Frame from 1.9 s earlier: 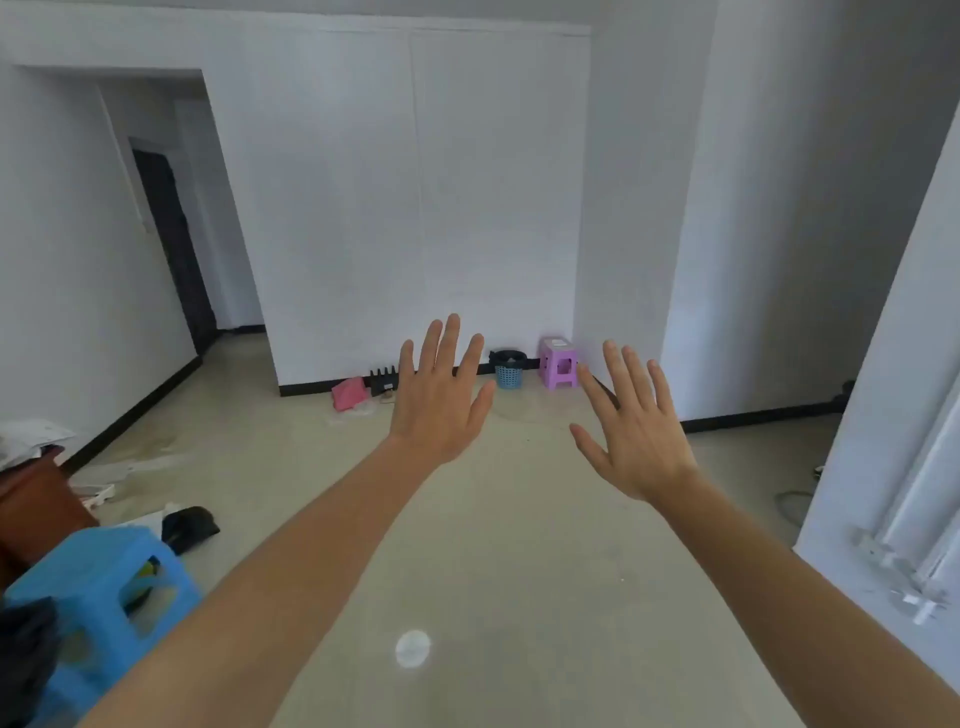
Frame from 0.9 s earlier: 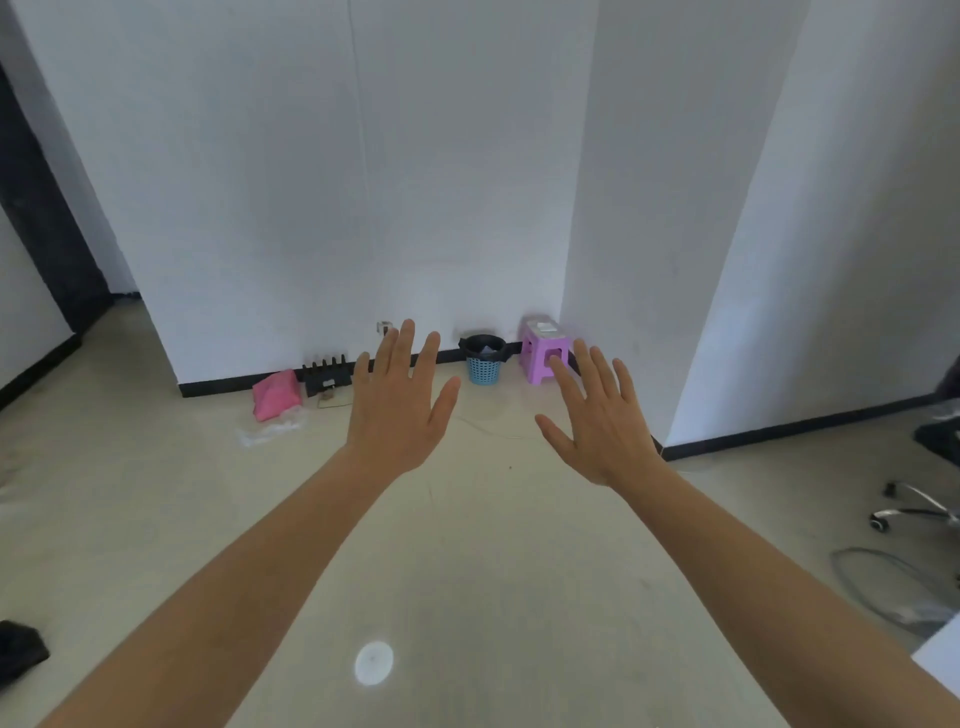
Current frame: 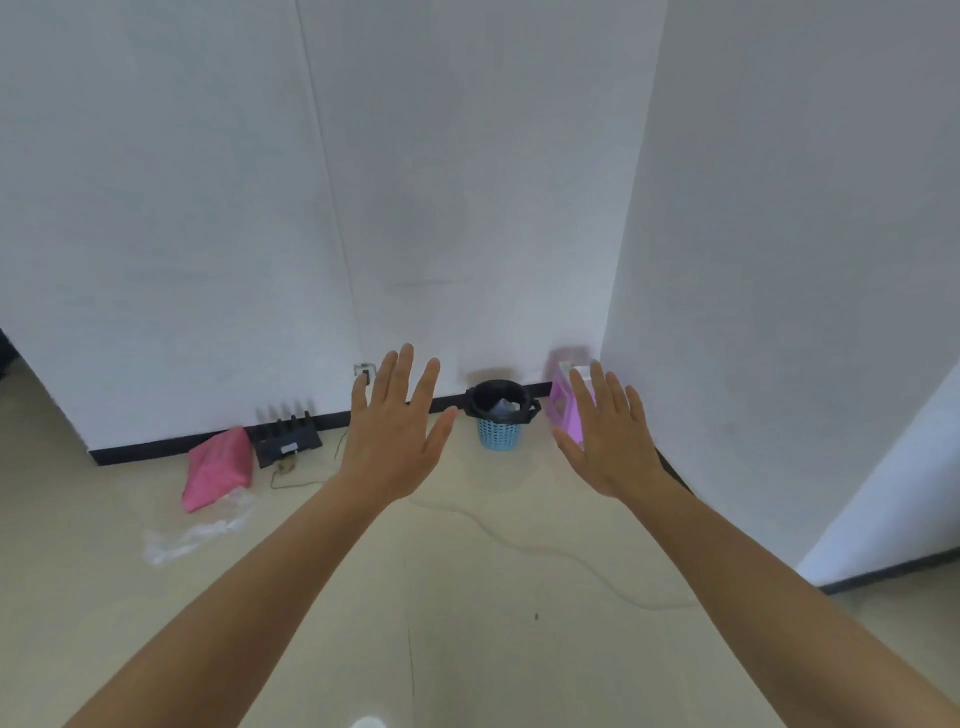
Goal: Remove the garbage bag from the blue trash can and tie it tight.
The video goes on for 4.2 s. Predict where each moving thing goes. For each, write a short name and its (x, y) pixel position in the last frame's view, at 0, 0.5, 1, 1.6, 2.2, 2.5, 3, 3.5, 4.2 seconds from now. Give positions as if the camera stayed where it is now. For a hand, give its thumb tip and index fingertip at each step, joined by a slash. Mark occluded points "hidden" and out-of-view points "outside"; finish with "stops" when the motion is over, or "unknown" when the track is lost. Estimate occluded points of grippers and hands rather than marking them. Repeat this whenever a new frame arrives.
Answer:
black garbage bag: (499, 401) (499, 401) (499, 401) (499, 401) (499, 400) (507, 401) (509, 402) (510, 378) (514, 389)
left hand: (448, 407)/(428, 365) (472, 288)/(460, 271) (482, 256)/(472, 247) (477, 314)/(470, 313) (485, 392)/(466, 393) (485, 387)/(479, 388) (505, 375)/(509, 376) (492, 355)/(494, 357) (501, 382)/(491, 377)
right hand: (557, 427)/(579, 372) (543, 312)/(558, 288) (531, 284)/(542, 270) (519, 329)/(531, 324) (527, 391)/(540, 406) (528, 389)/(527, 395) (529, 399)/(528, 396) (538, 354)/(537, 358) (524, 381)/(550, 375)

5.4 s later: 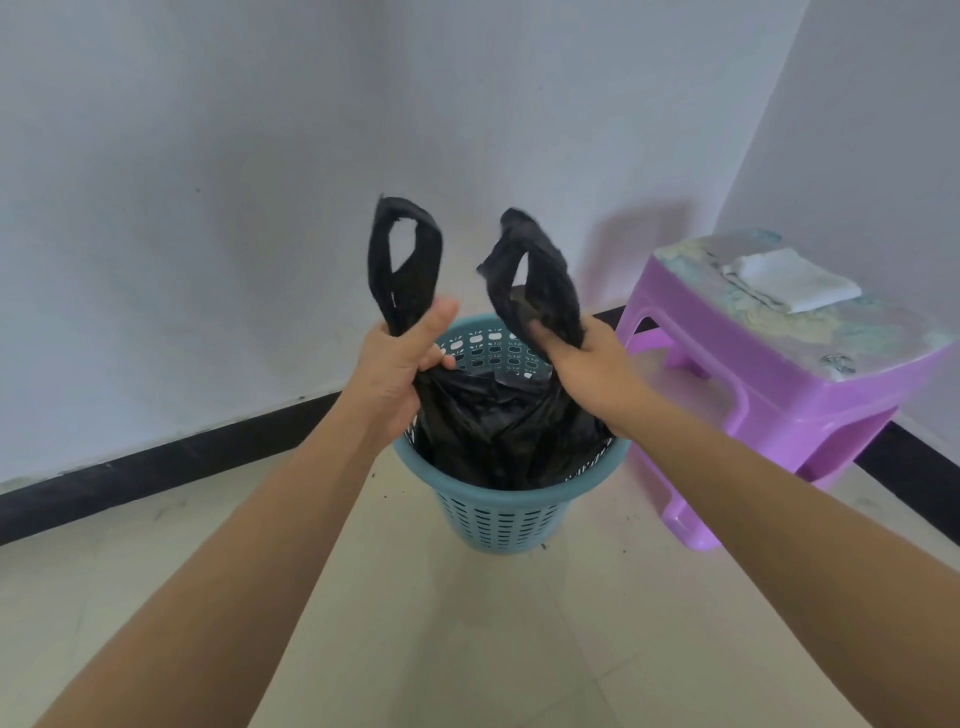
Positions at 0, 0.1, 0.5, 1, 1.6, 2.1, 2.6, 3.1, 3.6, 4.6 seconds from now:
black garbage bag: (502, 420) (503, 419) (491, 413) (487, 417) (501, 430) (506, 445) (524, 444) (484, 419) (495, 446) (488, 452)
left hand: (456, 302)/(443, 315) (478, 319)/(471, 321) (397, 270)/(430, 307) (393, 299)/(391, 316) (432, 328)/(456, 341) (511, 374)/(521, 401) (503, 357)/(496, 404) (390, 329)/(411, 337) (473, 365)/(480, 366) (466, 384)/(474, 383)
right hand: (531, 321)/(525, 327) (517, 332)/(515, 342) (530, 374)/(549, 392) (527, 375)/(552, 384) (554, 315)/(553, 364) (503, 412)/(538, 436) (513, 290)/(507, 287) (649, 303)/(654, 292) (502, 352)/(501, 354) (496, 400)/(504, 395)

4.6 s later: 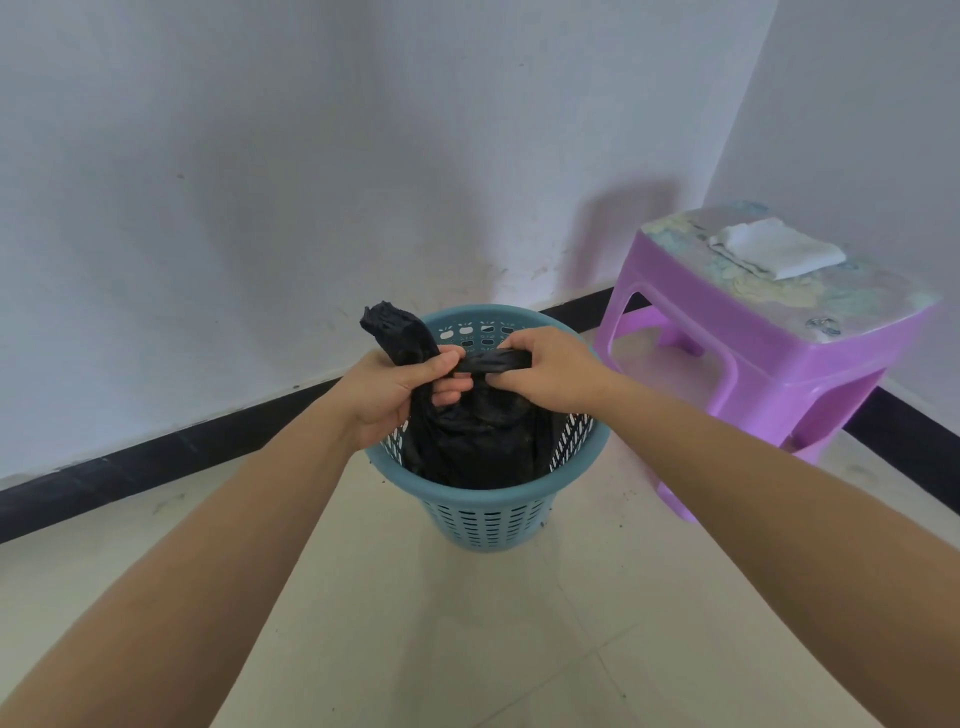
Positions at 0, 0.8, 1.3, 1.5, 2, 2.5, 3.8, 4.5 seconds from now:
black garbage bag: (480, 425) (485, 415) (488, 406) (497, 413) (500, 419) (482, 423) (471, 426) (472, 437)
left hand: (455, 359)/(464, 359) (416, 304)/(440, 333) (350, 330)/(357, 347) (360, 311)/(396, 350) (466, 423)/(445, 399) (432, 333)/(454, 340) (429, 354)/(441, 346) (446, 348)/(444, 356)
right hand: (487, 375)/(494, 371) (548, 283)/(535, 296) (637, 332)/(636, 332) (626, 295)/(605, 318) (537, 260)/(525, 290) (511, 367)/(526, 378) (487, 334)/(484, 346) (466, 378)/(491, 394)

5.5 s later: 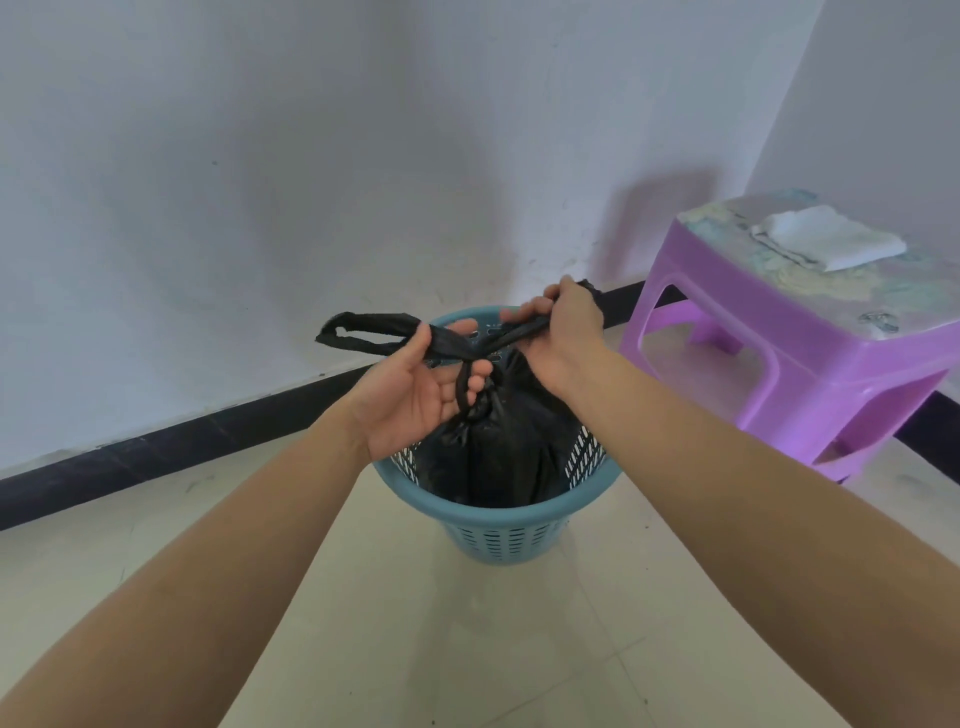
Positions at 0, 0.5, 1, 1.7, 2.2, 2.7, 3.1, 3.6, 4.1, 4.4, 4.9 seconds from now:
black garbage bag: (499, 432) (492, 434) (481, 419) (485, 420) (475, 417) (490, 431) (493, 436) (490, 437) (494, 440) (502, 441) (513, 418)
left hand: (432, 325)/(481, 335) (478, 353)/(477, 348) (461, 372)/(415, 352) (458, 355)/(450, 345) (460, 349)/(452, 344) (449, 369)/(432, 350) (457, 371)/(438, 354) (412, 326)/(434, 336) (416, 323)/(363, 336) (482, 366)/(454, 290) (461, 369)/(471, 370)
right hand: (557, 284)/(547, 291) (551, 268)/(551, 301) (521, 354)/(499, 290) (502, 386)/(507, 368) (485, 388)/(478, 376) (487, 360)/(484, 349) (476, 358)/(476, 359) (518, 362)/(510, 354) (519, 367)/(527, 368) (531, 356)/(539, 357) (525, 358)/(536, 332)

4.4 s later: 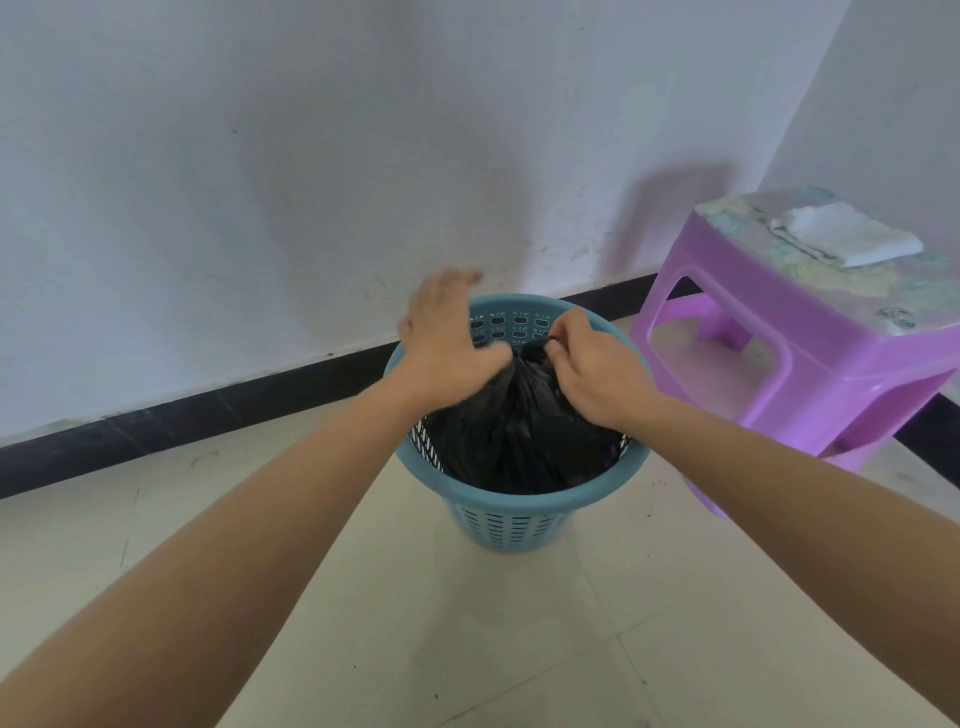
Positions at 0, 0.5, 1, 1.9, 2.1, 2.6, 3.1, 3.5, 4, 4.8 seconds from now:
black garbage bag: (518, 423) (528, 415) (536, 301) hidden hidden hidden hidden hidden hidden hidden
left hand: (502, 346)/(475, 270) (478, 350)/(488, 352) outside unknown
right hand: (549, 340)/(556, 341) (545, 341)/(554, 316) outside unknown

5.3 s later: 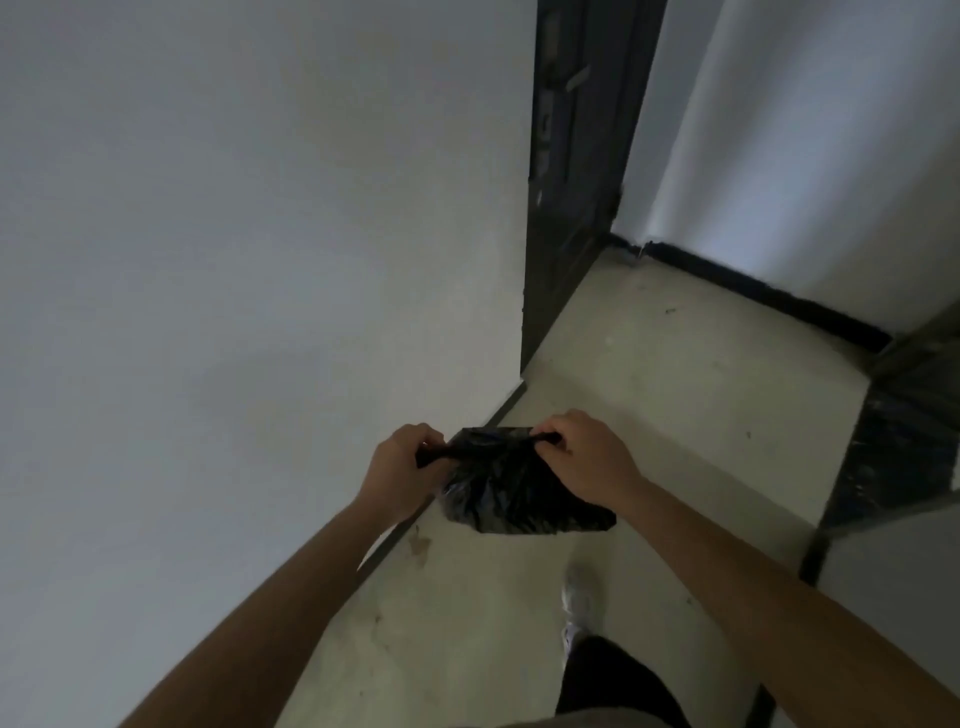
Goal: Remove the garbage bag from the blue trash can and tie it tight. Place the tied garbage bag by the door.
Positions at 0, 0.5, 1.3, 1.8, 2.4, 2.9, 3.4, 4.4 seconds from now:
black garbage bag: (513, 482) (534, 465) (513, 469) (527, 479) (527, 479) hidden hidden hidden
left hand: (450, 465)/(445, 459) (481, 427)/(481, 427) (470, 455)/(469, 458) (453, 420)/(429, 409) outside unknown
right hand: (538, 441)/(529, 437) (548, 414)/(543, 415) (531, 457)/(524, 456) (508, 394)/(508, 369) (66, 706)/(7, 605) unknown

